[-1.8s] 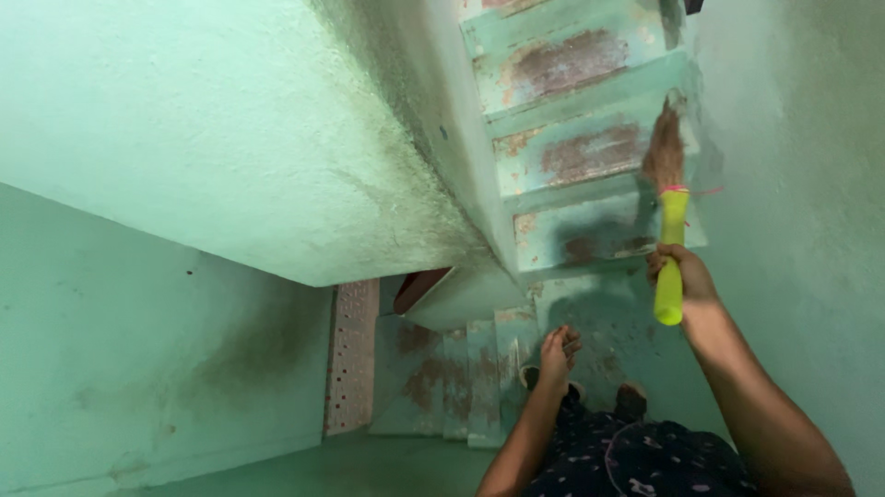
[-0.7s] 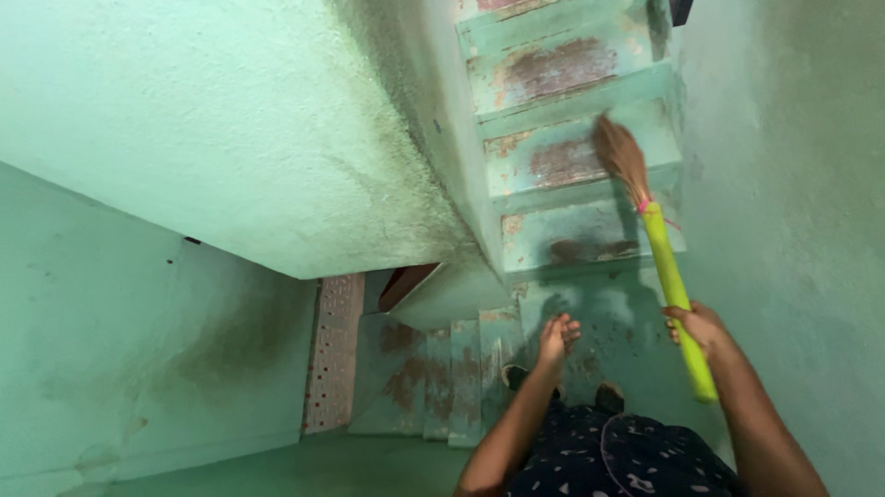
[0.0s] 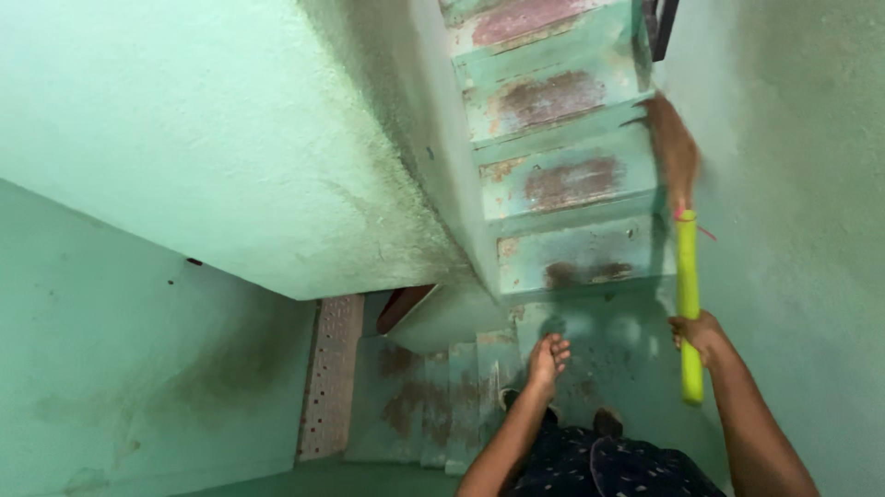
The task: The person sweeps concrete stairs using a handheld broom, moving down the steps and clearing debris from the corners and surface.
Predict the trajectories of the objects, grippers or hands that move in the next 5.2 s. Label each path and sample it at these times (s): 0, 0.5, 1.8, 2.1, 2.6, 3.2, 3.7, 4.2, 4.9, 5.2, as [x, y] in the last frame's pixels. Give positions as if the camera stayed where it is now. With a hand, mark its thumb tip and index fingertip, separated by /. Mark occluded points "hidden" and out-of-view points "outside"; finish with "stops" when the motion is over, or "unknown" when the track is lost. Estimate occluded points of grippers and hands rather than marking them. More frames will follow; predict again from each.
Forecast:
grass broom with yellow-green handle: [686, 217] [657, 236] [617, 218] [612, 197] [635, 235] [557, 249] [620, 247] [642, 245] [587, 281] [629, 242]
left hand: [553, 328]/[565, 328] [587, 317]/[596, 318] [632, 283]/[621, 299] [665, 310]/[625, 297] [642, 325]/[614, 320] [574, 309]/[576, 331] [580, 309]/[583, 312] [574, 312]/[579, 318] [570, 322]/[575, 321] [573, 326]/[579, 323]
right hand: [663, 316]/[667, 319] [621, 317]/[627, 324] [610, 279]/[605, 294] [615, 282]/[615, 292] [611, 298]/[610, 309] [623, 308]/[616, 285] [784, 286]/[791, 272] [625, 331]/[631, 338] [693, 360]/[692, 347] [733, 354]/[752, 339]

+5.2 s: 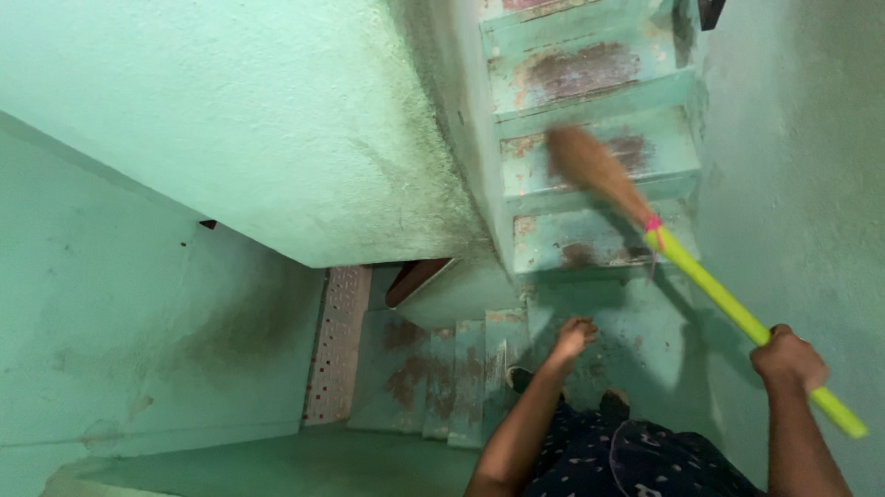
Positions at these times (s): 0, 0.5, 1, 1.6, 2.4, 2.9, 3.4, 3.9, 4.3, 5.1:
grass broom with yellow-green handle: [655, 231] [645, 219] [652, 220] [644, 213] [597, 266] [634, 227] [576, 231] [622, 240] [596, 225] [673, 209]
left hand: [591, 313]/[597, 311] [586, 314]/[593, 313] [584, 314]/[591, 313] [590, 312]/[599, 310] [595, 306]/[604, 302] [588, 313]/[597, 310] [572, 314]/[580, 309] [579, 309]/[588, 306] [588, 313]/[596, 312] [571, 313]/[578, 311]
right hand: [758, 350]/[778, 336] [663, 333]/[675, 331] [667, 323]/[683, 317] [626, 298]/[636, 306] [718, 357]/[710, 328] [629, 318]/[650, 327] [670, 284]/[669, 275] [795, 310]/[790, 272] [634, 312]/[643, 302] [805, 328]/[830, 301]

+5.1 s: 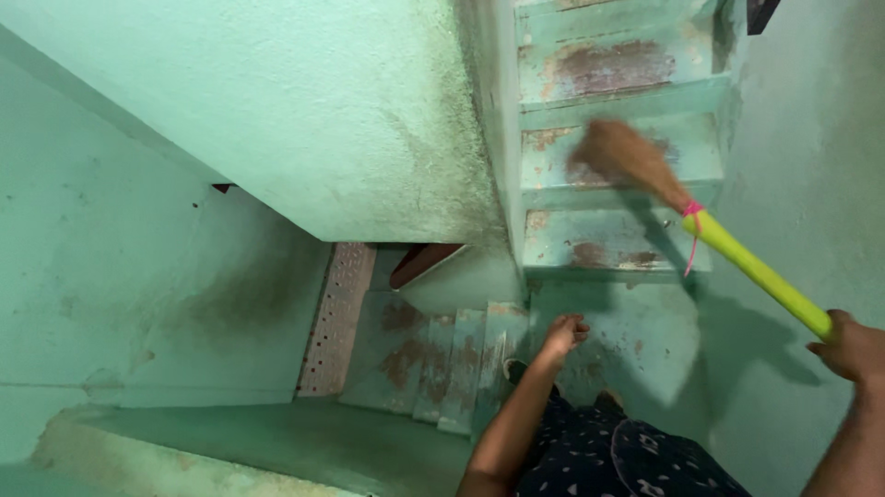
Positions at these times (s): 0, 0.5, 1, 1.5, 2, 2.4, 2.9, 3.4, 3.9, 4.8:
grass broom with yellow-green handle: [696, 217] [652, 236] [597, 222] [585, 193] [599, 250] [643, 275] [685, 242] [696, 217] [580, 246] [654, 284]
left hand: [579, 309]/[587, 308] [576, 313]/[584, 314] [568, 317]/[575, 318] [570, 317]/[578, 316] [567, 319]/[575, 319] [581, 327]/[587, 327] [573, 323]/[579, 322] [552, 315]/[560, 314] [567, 307]/[574, 305] [598, 312]/[602, 320]
right hand: [815, 348]/[845, 324] [635, 336]/[660, 331] [623, 308]/[636, 306] [586, 265]/[591, 272] [670, 339]/[677, 331] [788, 374]/[798, 374] [663, 342]/[686, 348] [647, 313]/[657, 317] [644, 338]/[653, 322] [746, 416]/[763, 401]

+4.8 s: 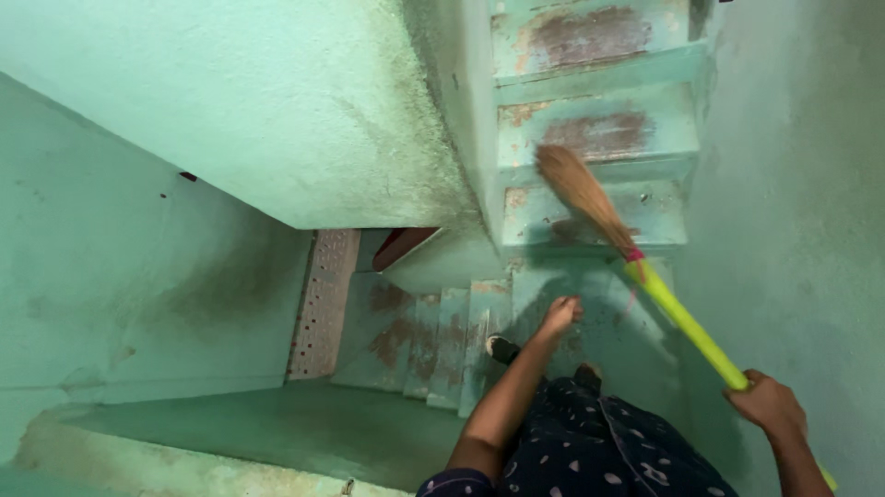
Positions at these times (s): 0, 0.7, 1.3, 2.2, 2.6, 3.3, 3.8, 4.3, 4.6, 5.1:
grass broom with yellow-green handle: [635, 261] [604, 283] [613, 297] [603, 304] [610, 320] [652, 315] [653, 307] [633, 284] [598, 285] [595, 268]
left hand: [579, 290]/[583, 297] [576, 226]/[565, 223] [617, 289]/[616, 265] [525, 209]/[526, 197] [452, 206]/[467, 198] [513, 244]/[509, 243] [530, 269]/[513, 227] [598, 300]/[575, 256] [623, 299]/[620, 286] [595, 226]/[594, 231]
right hand: [719, 391]/[737, 377] [682, 407]/[691, 416] [575, 266]/[630, 215] [596, 318]/[607, 282] [606, 329]/[616, 299] [631, 313]/[660, 291] [635, 303]/[663, 282] [610, 258]/[626, 233] [554, 238]/[582, 210] [625, 334]/[625, 323]

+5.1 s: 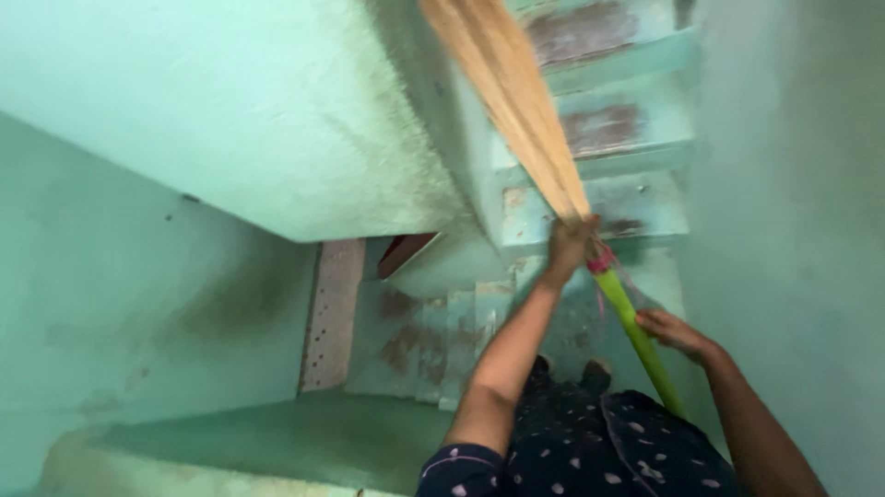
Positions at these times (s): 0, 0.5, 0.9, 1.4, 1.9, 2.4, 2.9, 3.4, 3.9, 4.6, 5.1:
grass broom with yellow-green handle: [599, 260] [625, 168] [674, 208] [583, 200] [559, 218] [565, 227] [616, 215] [661, 226] [596, 224] [650, 237] [698, 271]
left hand: [595, 218]/[595, 222] [615, 257]/[609, 257] [652, 304]/[655, 297] [646, 312]/[629, 293] [573, 282]/[580, 276] [557, 286]/[564, 280] [557, 288]/[549, 278] [552, 291]/[547, 279] [564, 277]/[568, 270] [563, 288]/[569, 283] [550, 285]/[556, 281]
right hand: [634, 323]/[635, 312] [644, 281]/[642, 282] [636, 258]/[631, 271] [616, 290]/[614, 295] [601, 297]/[604, 314] [602, 319]/[602, 325] [653, 311]/[651, 317] [650, 323]/[647, 327] [656, 326]/[645, 326] [681, 338]/[674, 339] [718, 378]/[713, 379]

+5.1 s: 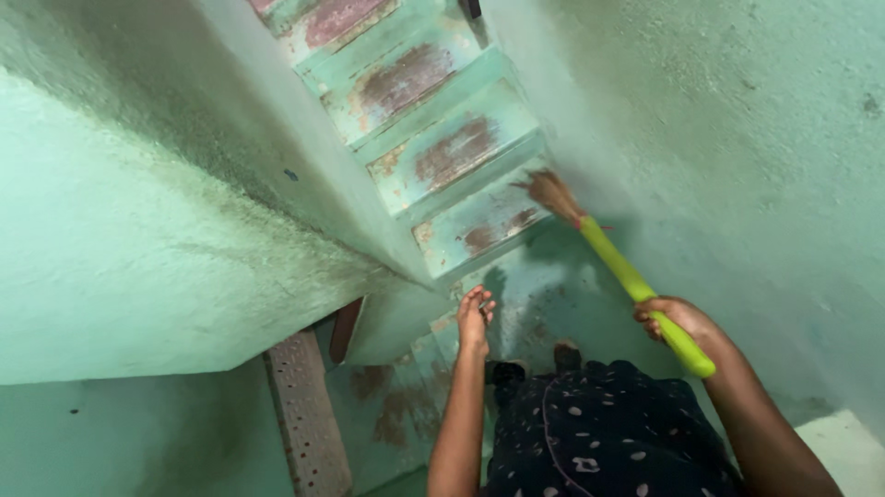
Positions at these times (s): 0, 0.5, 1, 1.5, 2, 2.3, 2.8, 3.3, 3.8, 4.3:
grass broom with yellow-green handle: [584, 224] [555, 247] [568, 243] [576, 226] [554, 252] [566, 283] [568, 265] [591, 250] [521, 280] [528, 281]
left hand: [476, 292]/[480, 286] [479, 289]/[483, 285] [486, 291]/[490, 287] [480, 288]/[485, 283] [478, 269]/[484, 265] [490, 288]/[501, 284] [443, 313]/[451, 304] [432, 304]/[438, 295] [401, 311]/[407, 303] [402, 317]/[408, 312]
right hand: [640, 304]/[638, 307] [623, 320]/[621, 328] [620, 322]/[625, 319] [603, 329]/[613, 317] [622, 364]/[638, 346] [598, 372]/[618, 367] [583, 347]/[602, 357] [622, 348]/[647, 355] [639, 349]/[651, 330] [586, 357]/[607, 346]

